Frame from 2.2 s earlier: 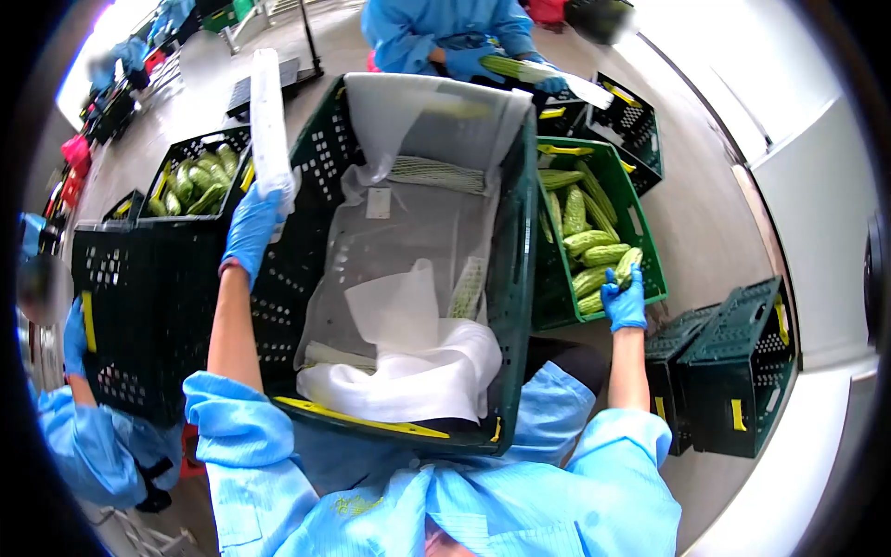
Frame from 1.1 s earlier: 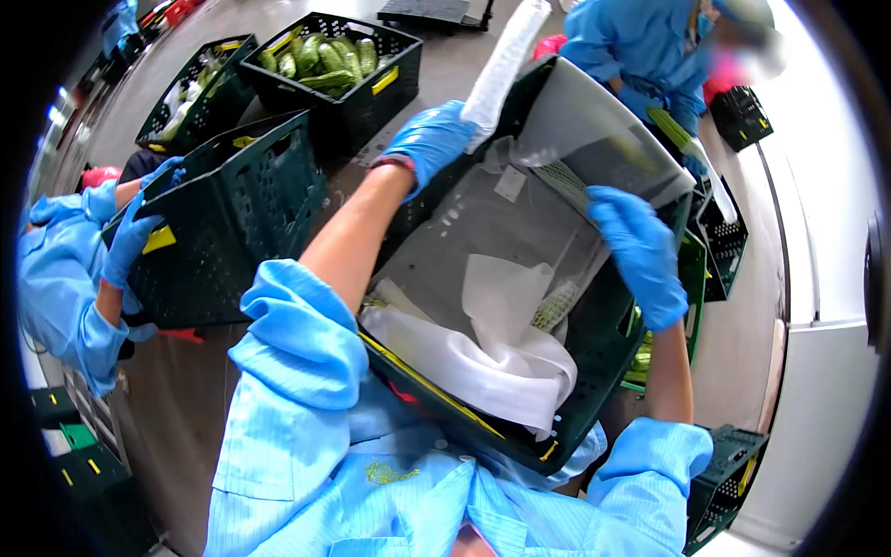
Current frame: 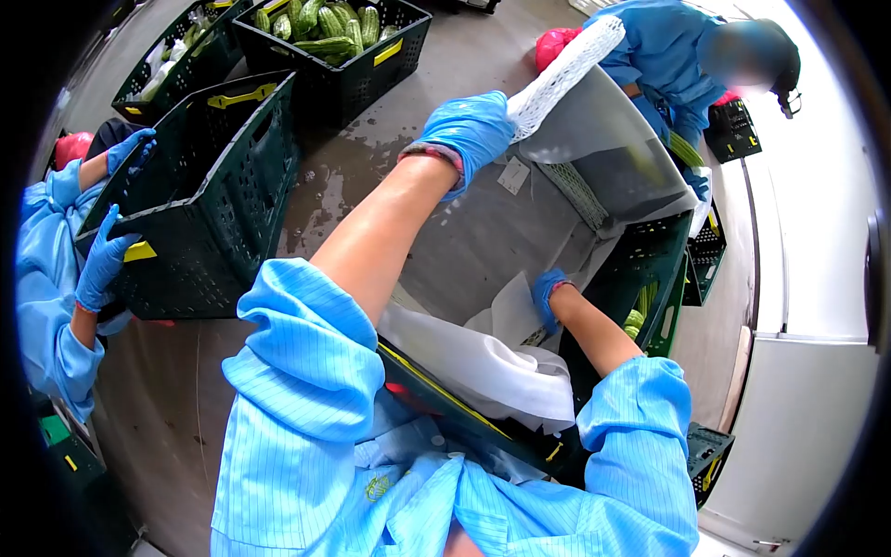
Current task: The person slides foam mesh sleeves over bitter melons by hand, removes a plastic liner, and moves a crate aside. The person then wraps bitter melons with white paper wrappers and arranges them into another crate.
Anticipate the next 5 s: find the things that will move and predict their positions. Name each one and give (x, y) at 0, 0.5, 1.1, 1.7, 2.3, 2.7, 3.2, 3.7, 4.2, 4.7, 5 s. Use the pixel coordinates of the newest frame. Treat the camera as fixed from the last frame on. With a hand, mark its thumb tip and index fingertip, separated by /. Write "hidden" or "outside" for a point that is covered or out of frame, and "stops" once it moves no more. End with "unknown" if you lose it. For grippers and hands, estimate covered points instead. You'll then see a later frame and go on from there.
white foam mesh sleeve: (562, 78) (578, 92) (576, 144) (461, 259) stops
green bitter melon: (536, 334) (565, 272) (666, 193) (645, 175) (555, 115) (475, 65) (545, 110) (552, 132) (504, 140) (528, 181) (538, 193)
white foam mesh sleeve with paper wrapper: (536, 334) (554, 272) (664, 177) (637, 157) (558, 72) (454, 37) (528, 81) (537, 97) (482, 101) (510, 137) (494, 143)
white liner sheet: (487, 368) (489, 354) (494, 384) stops
left hand: (506, 122)/(497, 114) (504, 121)/(504, 90) (509, 135)/(512, 124) (619, 210)/(663, 198) (598, 67)/(586, 73) (456, 8)/(493, 32) (551, 66)/(565, 78) (560, 75)/(576, 88) outside/(450, 12) (418, 4)/(447, 7) (317, 2)/outside
right hand: (555, 326)/(549, 305) (565, 264)/(588, 256) (689, 208)/(665, 201) (681, 194)/(650, 188) (641, 182)/(602, 189) (540, 207)/(517, 191) (595, 249)/(568, 181) (580, 231)/(550, 203) (550, 250)/(530, 208) (563, 220)/(533, 199) (588, 236)/(555, 207)

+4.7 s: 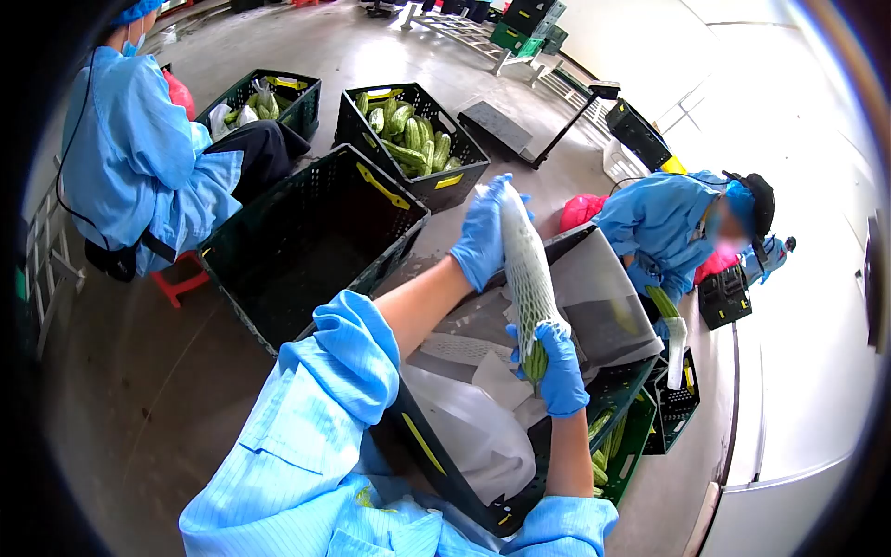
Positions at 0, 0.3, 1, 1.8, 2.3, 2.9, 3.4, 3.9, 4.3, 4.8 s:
green bitter melon: (529, 299) (533, 306) (539, 299) (580, 295) (540, 295) (537, 297) (346, 408) (298, 459) (316, 464) (312, 450)
white foam mesh sleeve with paper wrapper: (525, 272) (515, 274) (518, 244) (507, 228) (514, 234) (496, 252) (308, 467) (282, 488) (292, 483) (276, 476)
left hand: (499, 177)/(512, 181) (446, 148)/(465, 146) (483, 166)/(508, 172) (539, 196)/(536, 198) (548, 224)/(549, 220) (543, 213)/(547, 217) (270, 389)/(313, 367) (239, 428)/(278, 399) (256, 436)/(301, 411) (267, 431)/(275, 389)
right hand: (544, 325)/(529, 315) (557, 334)/(542, 320) (567, 328)/(541, 317) (603, 322)/(567, 313) (559, 321)/(534, 314) (563, 332)/(517, 329) (402, 447)/(408, 397) (380, 506)/(361, 434) (389, 548)/(357, 480) (372, 500)/(364, 441)

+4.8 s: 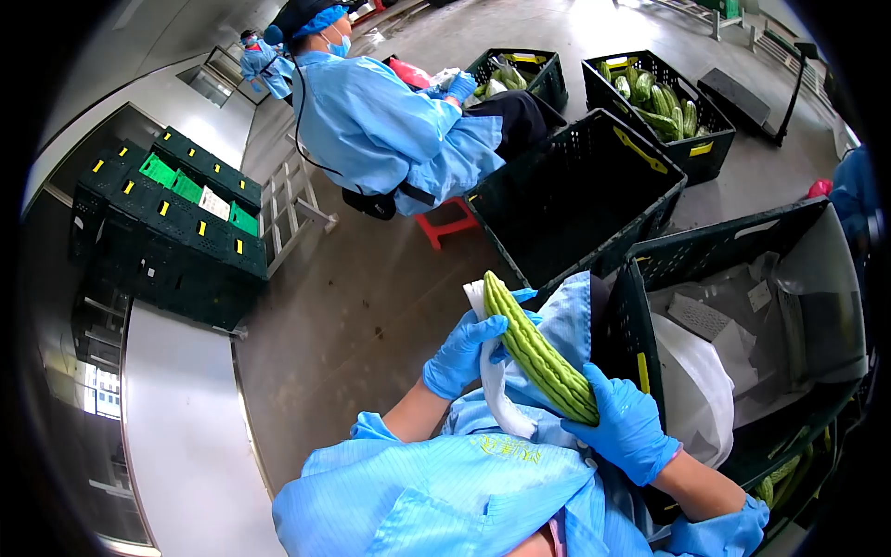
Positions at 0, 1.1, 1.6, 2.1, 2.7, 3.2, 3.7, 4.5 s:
green bitter melon: (539, 355) (539, 358) (542, 359) (580, 348) (550, 365) (553, 365) (551, 366) (564, 349)
white foam mesh sleeve with paper wrapper: (493, 369) (487, 368) (494, 361) (498, 340) (422, 276) (428, 289) (427, 296) (514, 250)
left hand: (504, 319)/(523, 294) (490, 308)/(507, 295) (486, 301)/(512, 287) (468, 254)/(489, 243) (364, 254)/(387, 236) (373, 248)/(394, 237) (377, 241)/(399, 231) (511, 238)/(543, 235)
right hand: (569, 428)/(590, 363) (594, 413)/(593, 366) (575, 432)/(594, 363) (589, 416)/(586, 394) (568, 428)/(591, 395) (567, 425)/(594, 393) (568, 426)/(592, 392) (578, 417)/(593, 390)

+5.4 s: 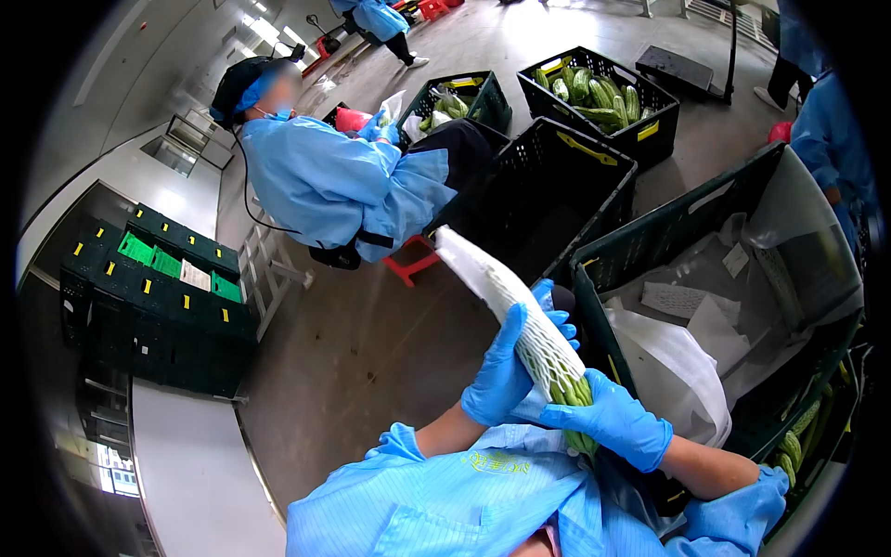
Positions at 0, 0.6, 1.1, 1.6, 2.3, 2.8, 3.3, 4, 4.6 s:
green bitter melon: (547, 355) (541, 322) (530, 313) (479, 272) (737, 232) (805, 239) (854, 284) (868, 271) (860, 273)
white foam mesh sleeve with paper wrapper: (515, 306) (518, 288) (531, 307) (487, 277) (741, 236) (804, 244) (855, 285) (868, 271) (860, 273)
white liner sheet: (671, 369) (671, 369) (671, 369) (671, 369) (671, 369) (671, 369) (671, 369) (681, 398) (685, 400)
left hand: (512, 304)/(547, 289) (516, 286)/(562, 272) (549, 361)/(580, 338) (550, 334)/(545, 283) (686, 331)/(692, 276) (687, 363)/(701, 303) (697, 377)/(712, 353) (690, 372)/(702, 353) (692, 368)/(701, 349)
right hand: (545, 411)/(567, 387) (564, 391)/(561, 402) (565, 397)/(557, 400) (590, 396)/(580, 390) (741, 311)/(741, 255) (805, 246)/(799, 228) (858, 265)/(853, 262) unknown

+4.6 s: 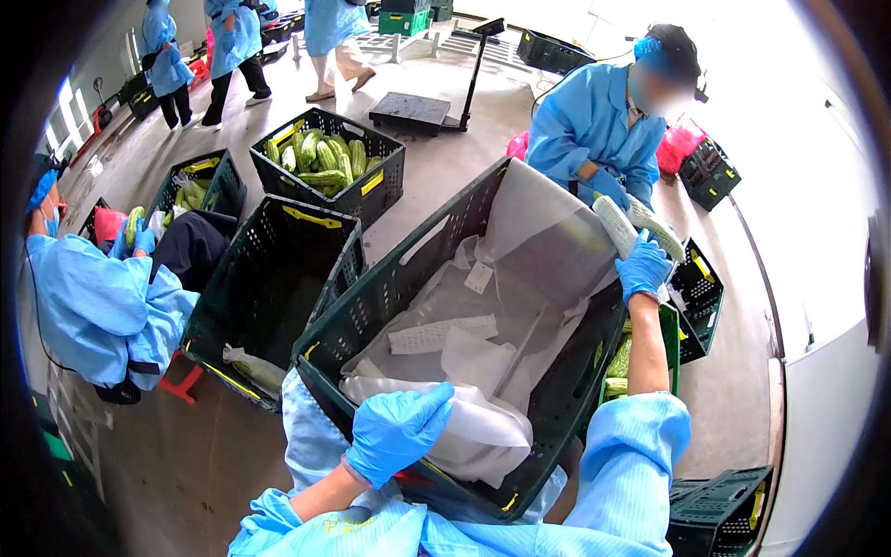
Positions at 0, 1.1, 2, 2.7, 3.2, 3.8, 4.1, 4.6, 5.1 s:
green bitter melon: hidden (343, 385) hidden hidden (350, 375) (447, 293) (493, 272) (458, 271) (474, 296)
white foam mesh sleeve with paper wrapper: hidden (343, 385) hidden hidden hidden (448, 293) (500, 275) (464, 269) (489, 301)
white liner sheet: (462, 429) (460, 453) (423, 430) stops
left hand: (443, 410)/(443, 391) (431, 450)/(411, 451) (432, 465)/(426, 444) (427, 462)/(403, 456) (415, 463)/(399, 458) (462, 344)/(473, 346) (496, 290)/(492, 296) (459, 247)/(459, 232) (467, 298)/(485, 227)
right hand: (620, 261)/(648, 229) (462, 464)/(459, 451) (378, 377)/(381, 374) (358, 396)/(360, 383) (386, 377)/(402, 357) (520, 279)/(537, 258) (579, 286)/(581, 265) (575, 301)/(577, 266) (600, 291)/(587, 281)

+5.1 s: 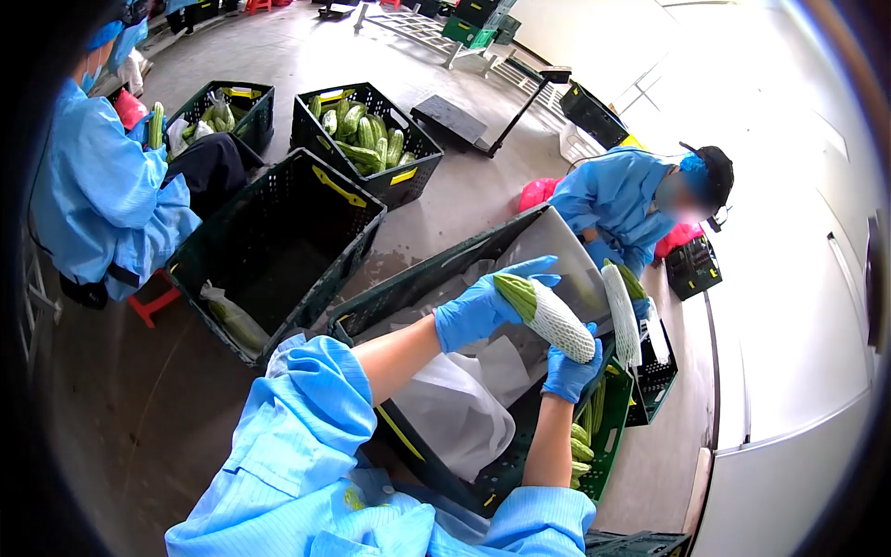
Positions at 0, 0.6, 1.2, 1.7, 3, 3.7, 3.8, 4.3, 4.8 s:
green bitter melon: (543, 315) (505, 287) (464, 288) (472, 262) (470, 302) (476, 325) (484, 324) (476, 299) (488, 324)
white foam mesh sleeve with paper wrapper: (558, 322) (503, 284) (464, 307) (470, 276) (434, 237) (402, 220) (403, 216) (408, 217) (468, 208)
left hand: (526, 314)/(550, 263) (458, 212)/(481, 223) (433, 207)/(491, 232) (420, 198)/(468, 197) (407, 178)/(431, 170) (360, 172)/(381, 165) (357, 171)/(381, 164) (362, 170)/(387, 163) (451, 183)/(476, 192)
right hand: (600, 340)/(593, 329) (533, 365)/(544, 300) (453, 363)/(481, 299) (477, 338)/(497, 295) (485, 355)/(470, 352) (475, 362)/(489, 330) (478, 355)/(498, 323) (482, 344)/(517, 305) (508, 324)/(465, 332)

